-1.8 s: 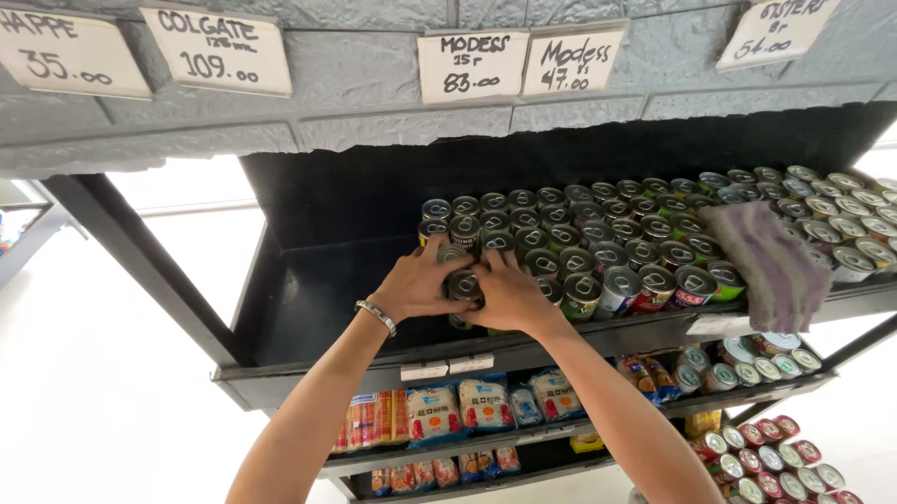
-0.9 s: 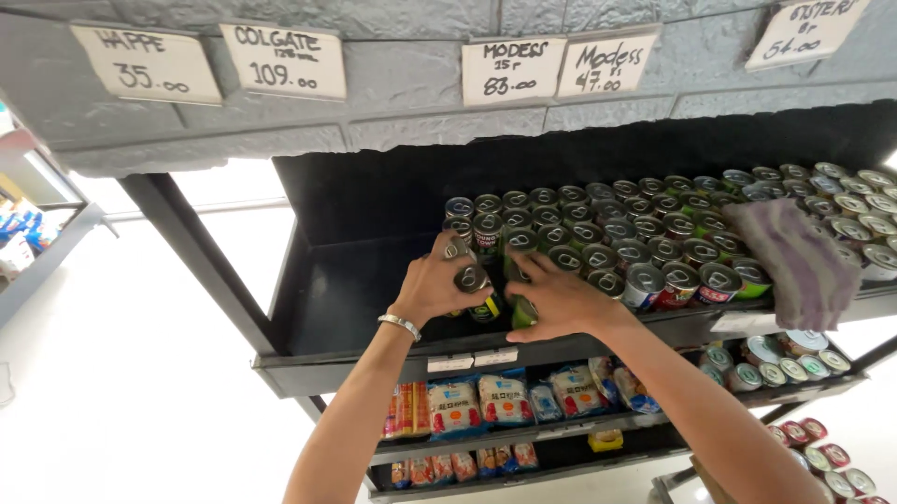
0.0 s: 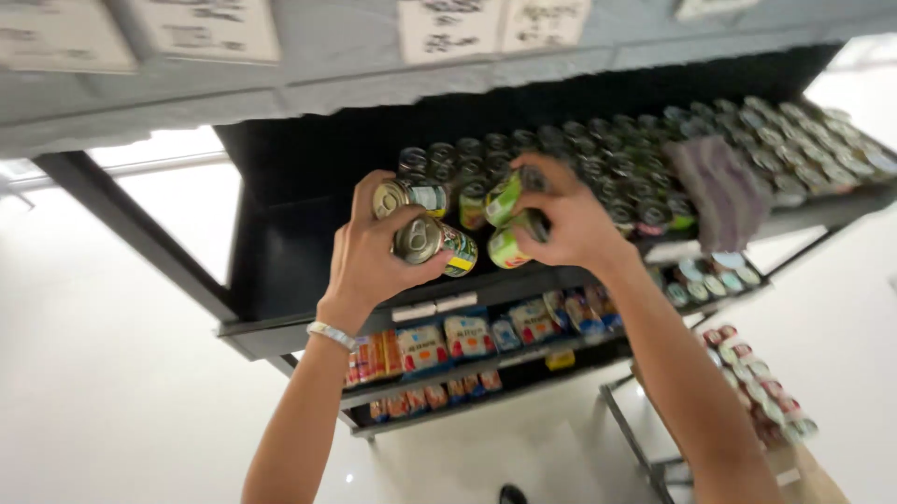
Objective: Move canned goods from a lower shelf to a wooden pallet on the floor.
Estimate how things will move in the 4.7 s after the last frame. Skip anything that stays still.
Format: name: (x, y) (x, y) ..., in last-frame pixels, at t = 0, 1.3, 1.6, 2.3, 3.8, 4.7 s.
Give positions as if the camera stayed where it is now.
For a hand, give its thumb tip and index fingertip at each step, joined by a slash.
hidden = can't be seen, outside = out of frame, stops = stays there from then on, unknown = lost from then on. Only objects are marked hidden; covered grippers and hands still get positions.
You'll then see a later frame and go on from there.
green and yellow sardine can: (408, 199) (891, 443) (842, 488) outside stops
green and yellow sardine can: hidden (872, 432) (827, 485) hidden outside outside
green and yellow sardine can: (433, 245) (807, 471) outside outside (735, 498) (735, 498)
light green can: (512, 195) outside outside outside outside outside
light green can: (516, 241) outside outside hidden outside outside
left hand: (452, 253)/(424, 213) (863, 482)/(871, 456) outside/(828, 503) outside outside outside
right hand: (514, 234)/(517, 217) outside outside outside outside outside

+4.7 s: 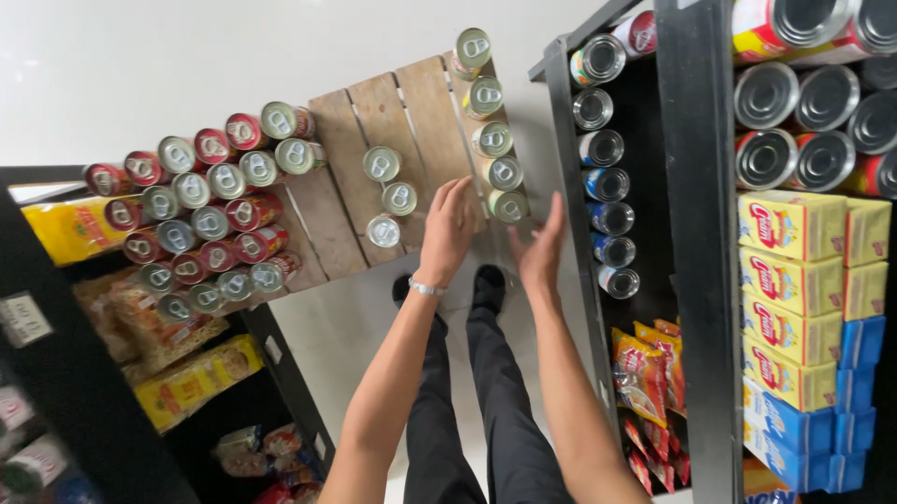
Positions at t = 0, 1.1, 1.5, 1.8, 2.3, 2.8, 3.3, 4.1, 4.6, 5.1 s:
green and yellow sardine can: (381, 164) (412, 48) (425, 42) stops
green and yellow sardine can: (399, 199) (429, 93) (436, 82) stops
green and yellow sardine can: (383, 231) (383, 231) (383, 231) (383, 225) (437, 166) (450, 126) (426, 143) stops
left hand: (466, 210)/(472, 176) (422, 80)/(405, 37) (422, 73)/(413, 34) (384, 145)/(373, 133) (436, 147)/(433, 147) (442, 132)/(433, 125) (347, 257)/(328, 234) outside outside outside
right hand: (550, 209)/(556, 194) (407, 101)/(446, 91) (414, 85)/(444, 95) (393, 202)/(411, 206) (456, 159)/(456, 173) (468, 131)/(461, 142) (388, 233)/(384, 221) outside outside outside

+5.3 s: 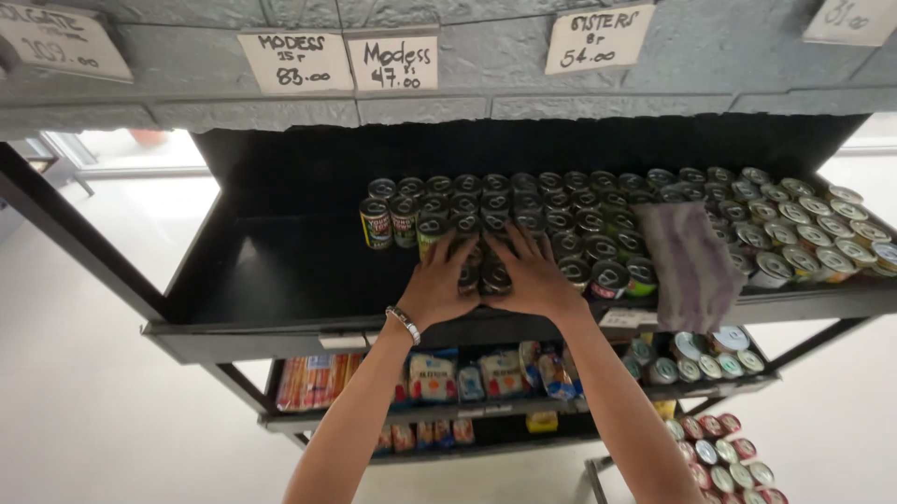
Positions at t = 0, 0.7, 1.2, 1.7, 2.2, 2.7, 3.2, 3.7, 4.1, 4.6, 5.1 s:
orange-labelled silver can: hidden hidden hidden hidden (440, 269) (423, 267) (496, 267) outside outside outside outside
light green can: hidden hidden hidden hidden (442, 309) (423, 307) (481, 319) outside outside outside hidden
yellow-labelled can: hidden hidden hidden hidden (476, 264) (473, 264) (580, 289) outside outside outside outside
light green can: hidden hidden (485, 281) (475, 286) (472, 292) (470, 289) (553, 312) outside outside outside outside
left hand: (474, 296)/(474, 237) (470, 292)/(473, 248) (464, 288)/(461, 237) (450, 284)/(445, 244) (439, 278)/(427, 250) (434, 270)/(420, 249) (483, 290)/(494, 230) outside outside outside outside
right hand: (484, 300)/(485, 236) (471, 297)/(482, 237) (474, 292)/(478, 256) (470, 307)/(470, 269) (466, 314)/(465, 271) (466, 308)/(469, 269) (531, 309)/(574, 285) outside outside outside outside

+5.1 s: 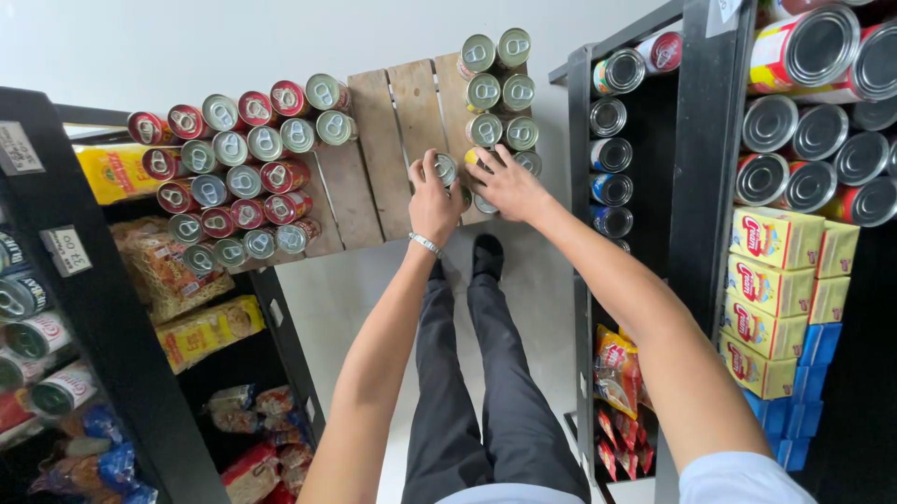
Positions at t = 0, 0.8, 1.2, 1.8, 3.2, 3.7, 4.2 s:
orange-labelled silver can: (443, 169) (440, 172) (433, 164) (417, 110) (426, 62) (426, 62) hidden
light green can: hidden hidden hidden (435, 168) (434, 99) (434, 99) hidden
left hand: (457, 185)/(432, 151) (455, 185)/(430, 156) (449, 177)/(421, 151) (434, 127)/(401, 99) (420, 82)/(407, 65) (299, 277)/(279, 250) outside
right hand: (501, 212)/(473, 181) (464, 179)/(483, 138) (464, 189)/(478, 149) (418, 172)/(446, 136) (421, 120)/(443, 120) (358, 262)/(343, 225) outside

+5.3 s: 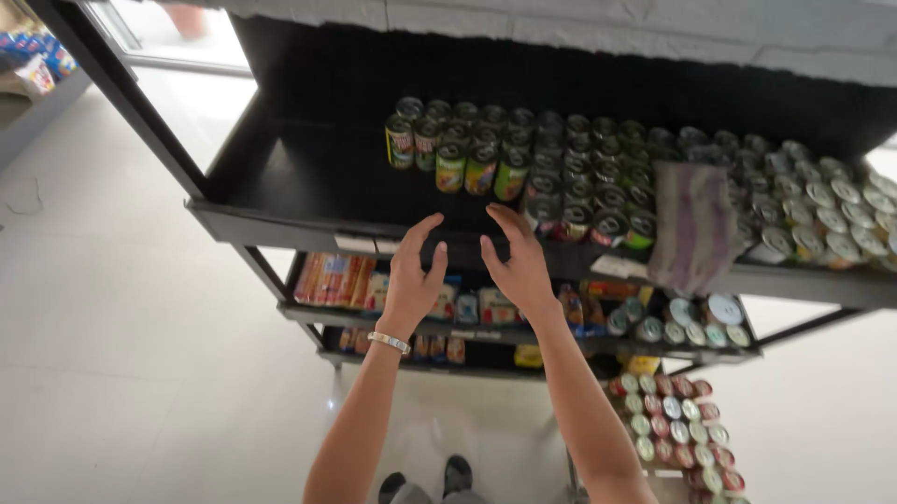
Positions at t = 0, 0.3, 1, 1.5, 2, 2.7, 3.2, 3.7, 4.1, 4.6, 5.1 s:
light green can: (450, 167) (450, 167) (449, 170) (453, 149) (457, 148) (453, 164) (440, 165) (694, 359) outside outside outside
yellow-labelled can: (481, 169) (481, 169) (476, 158) (478, 156) (479, 155) (472, 162) (484, 162) (802, 445) outside outside outside
light green can: (512, 174) (512, 166) (512, 153) (513, 145) (512, 147) hidden hidden outside outside outside outside
left hand: (440, 244)/(440, 213) (447, 199)/(441, 162) (468, 174)/(468, 118) (457, 183)/(461, 139) (457, 183)/(463, 139) (449, 191)/(446, 150) (456, 186)/(437, 135) (701, 376)/(701, 338) outside/(787, 494) outside outside
right hand: (484, 237)/(487, 204) (475, 193)/(482, 157) (457, 183)/(473, 140) (470, 187)/(475, 141) (476, 188)/(473, 144) (465, 183)/(459, 154) (468, 183)/(470, 140) (758, 444)/(843, 435) outside outside outside

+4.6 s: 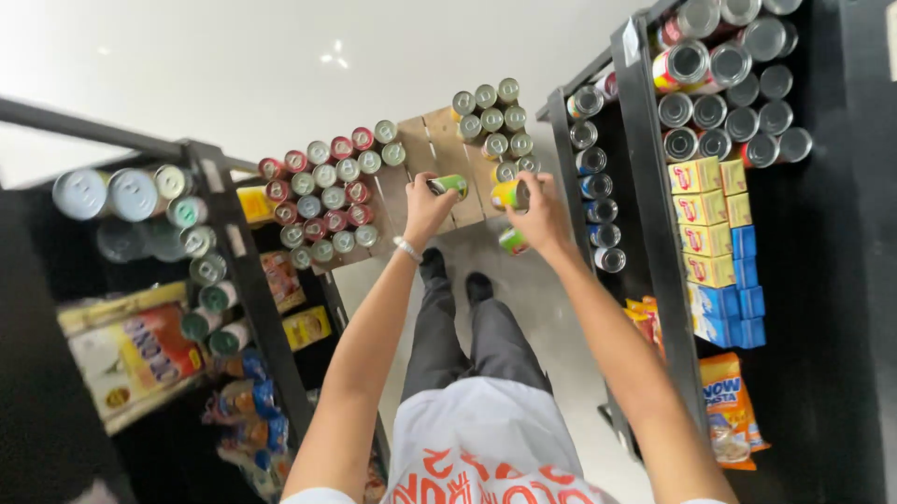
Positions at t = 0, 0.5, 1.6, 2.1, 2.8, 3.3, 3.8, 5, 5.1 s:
light green can: (447, 186) (460, 158) (470, 150) (470, 150) (470, 150) hidden hidden hidden hidden
yellow-labelled can: (510, 195) (483, 174) (486, 165) (481, 167) (481, 167) hidden hidden hidden hidden
light green can: (514, 239) (470, 208) hidden (481, 196) (482, 193) hidden hidden hidden hidden
left hand: (454, 194)/(436, 177) (475, 156)/(455, 153) (479, 163)/(460, 160) (473, 194)/(467, 196) (473, 204)/(464, 200) (397, 366)/(353, 349) outside outside outside
right hand: (508, 209)/(518, 176) (472, 190)/(491, 164) (471, 174)/(486, 146) (477, 201)/(498, 177) (488, 219)/(483, 193) (399, 331)/(361, 323) outside outside outside

